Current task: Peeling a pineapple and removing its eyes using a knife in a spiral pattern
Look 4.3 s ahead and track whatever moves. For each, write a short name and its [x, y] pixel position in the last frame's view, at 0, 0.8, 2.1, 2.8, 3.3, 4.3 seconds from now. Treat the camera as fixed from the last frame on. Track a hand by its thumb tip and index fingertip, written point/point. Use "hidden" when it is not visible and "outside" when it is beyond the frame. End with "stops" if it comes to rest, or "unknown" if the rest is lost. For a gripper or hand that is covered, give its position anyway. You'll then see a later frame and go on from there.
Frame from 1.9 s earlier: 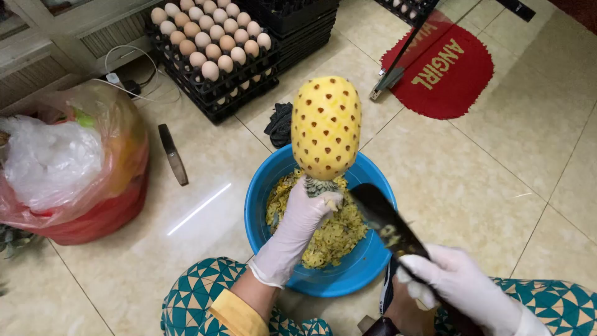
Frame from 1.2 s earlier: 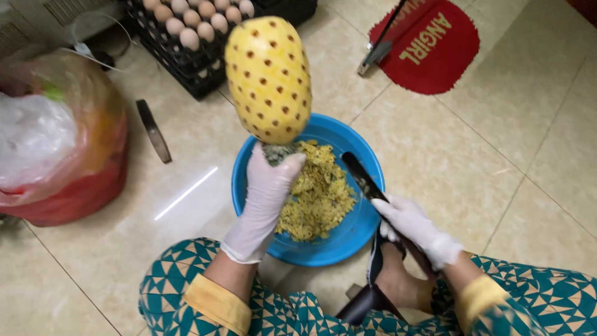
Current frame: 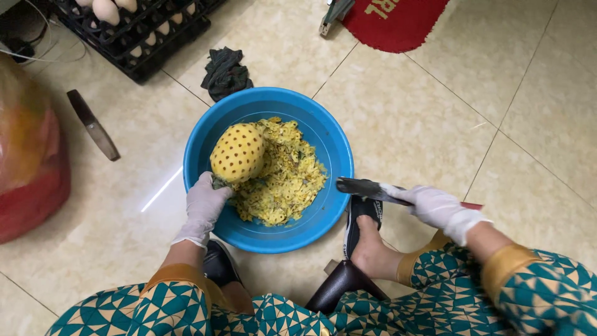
peeled yellow pineapple: [237, 154] [234, 153] [232, 126] [186, 136] [205, 132] [231, 124]
large dark knife with wooden handle: [396, 195] [355, 190] [311, 184] [307, 175] [389, 203] [383, 215]
left hand: [232, 191]/[220, 184] [230, 186]/[218, 182] [232, 176]/[217, 170] [201, 185]/[187, 179] [214, 186]/[197, 180] [232, 184]/[215, 170]
right hand: [406, 213]/[387, 192] [356, 185]/[355, 190] [327, 198]/[313, 181] [321, 196]/[314, 175] [395, 202]/[395, 210] [390, 250]/[391, 214]

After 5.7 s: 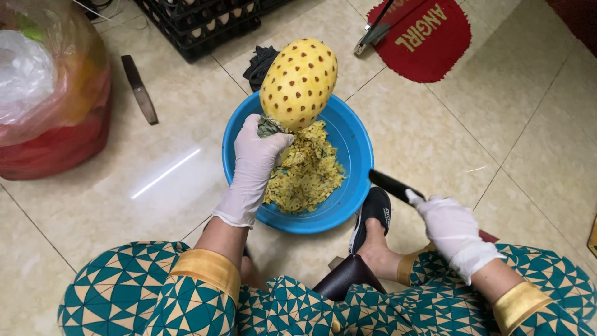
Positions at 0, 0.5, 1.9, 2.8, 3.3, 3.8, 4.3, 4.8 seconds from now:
peeled yellow pineapple: [298, 85] [303, 91] [372, 136] [374, 105] [315, 39] [280, 55] [286, 54] [281, 37]
large dark knife with wooden handle: [415, 198] [396, 181] [401, 103] [408, 85] [421, 111] [358, 170] [346, 175] [318, 112]
left hand: [291, 134]/[262, 115] [294, 140]/[278, 121] [324, 173]/[330, 128] [375, 153]/[352, 50] [292, 93]/[251, 12] [255, 113]/[200, 40] [296, 110]/[209, 38] [301, 104]/[282, 85]
right hand: [435, 214]/[413, 198] [405, 206]/[402, 172] [409, 119]/[367, 119] [426, 77]/[388, 80] [426, 128]/[368, 152] [356, 176]/[328, 202] [350, 184]/[329, 213] [328, 137]/[320, 149]

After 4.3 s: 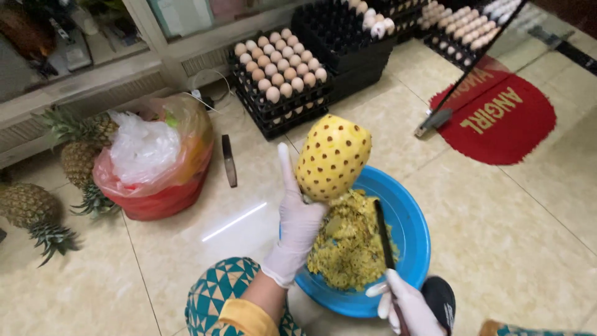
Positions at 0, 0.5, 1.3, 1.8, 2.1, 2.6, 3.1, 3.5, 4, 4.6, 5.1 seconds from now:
peeled yellow pineapple: [333, 158] [330, 145] [323, 147] [323, 142] [325, 141] [332, 143] [327, 146] [326, 146] [332, 149] stops
large dark knife with wooden handle: [388, 259] [358, 202] [351, 212] [344, 204] [338, 192] [327, 204] [350, 199] [347, 198] [348, 194] [361, 187] [354, 213]
left hand: [338, 200]/[279, 146] [341, 196]/[329, 178] [327, 193]/[318, 176] [329, 190]/[327, 180] [330, 191]/[319, 168] [323, 184]/[331, 190] [325, 191]/[319, 176] [324, 190]/[316, 178] [330, 194]/[328, 183] [335, 197]/[325, 165] [327, 197]/[315, 152]
right hand: [391, 269]/[369, 296] [363, 226]/[359, 233] [354, 233]/[366, 237] [346, 222]/[357, 238] [342, 212]/[347, 232] [327, 225]/[341, 228] [358, 204]/[336, 247] [355, 201]/[336, 245] [354, 194]/[336, 239] [364, 192]/[341, 231] [360, 234]/[376, 250]

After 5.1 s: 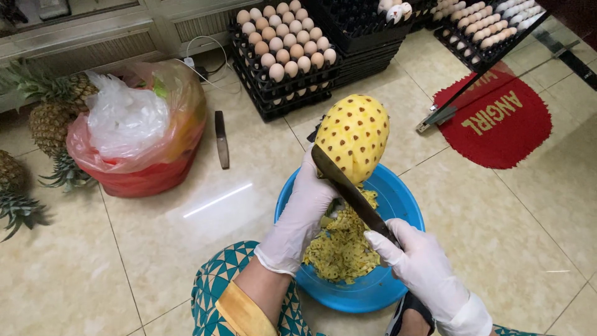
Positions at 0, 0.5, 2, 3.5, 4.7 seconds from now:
peeled yellow pineapple: [352, 138] [348, 139] [360, 144] [372, 154] [348, 143]
large dark knife with wooden handle: [366, 210] [363, 209] [374, 208] [376, 190] [356, 212]
left hand: [341, 192]/[329, 141] [347, 183]/[325, 139] [348, 193]/[316, 137] [346, 203]/[327, 137] [337, 180]/[298, 133]
right hand: [371, 233]/[386, 251] [367, 232]/[376, 245] [382, 212]/[353, 255] [379, 193]/[352, 232] [361, 237]/[363, 259]

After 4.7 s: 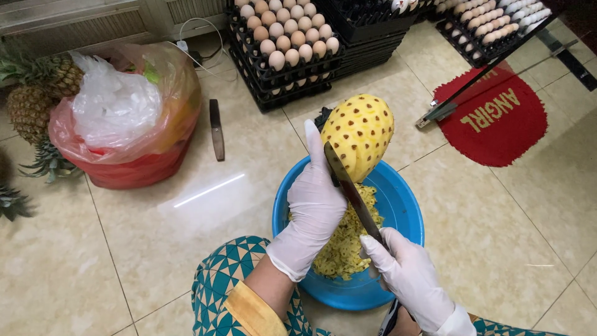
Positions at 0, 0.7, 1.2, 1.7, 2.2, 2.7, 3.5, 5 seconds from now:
peeled yellow pineapple: [357, 137] [364, 132] [371, 136] [367, 139] [367, 140] [370, 144] [370, 137] [392, 143]
large dark knife with wooden handle: [362, 210] [359, 195] [353, 177] [375, 207] [374, 208] [374, 203] [377, 204] [381, 191]
left hand: [344, 176]/[305, 125] [353, 174]/[319, 126] [355, 178]/[324, 128] [340, 189]/[317, 125] [340, 188]/[317, 127] [341, 196]/[325, 129] [335, 192]/[321, 127] [342, 195]/[343, 137]
right hand: [367, 236]/[368, 257] [358, 217]/[358, 243] [351, 200]/[359, 222] [384, 212]/[354, 253] [382, 213]/[353, 254] [380, 203]/[352, 248] [382, 232]/[379, 256] [383, 222]/[374, 243]

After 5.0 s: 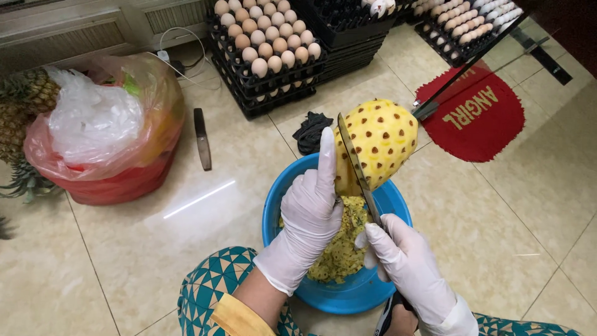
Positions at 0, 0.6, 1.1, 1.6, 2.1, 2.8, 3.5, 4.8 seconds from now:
peeled yellow pineapple: [374, 146] [378, 152] [364, 151] [365, 152] [365, 153] [369, 156] [351, 146] [346, 147]
large dark knife with wooden handle: [367, 193] [362, 179] [382, 215] [379, 216] [377, 212] [376, 197] [346, 202] [355, 209]
left hand: [328, 199]/[325, 142] [335, 200]/[334, 146] [326, 201]/[319, 138] [325, 202]/[319, 139] [325, 207]/[320, 140] [325, 204]/[330, 145] [314, 183]/[307, 137] [332, 197]/[320, 164]
right hand: [369, 224]/[362, 245] [358, 207]/[355, 224] [392, 213]/[353, 258] [391, 214]/[353, 259] [385, 212]/[351, 257] [380, 187]/[347, 234] [346, 215]/[338, 243] [360, 235]/[361, 255]

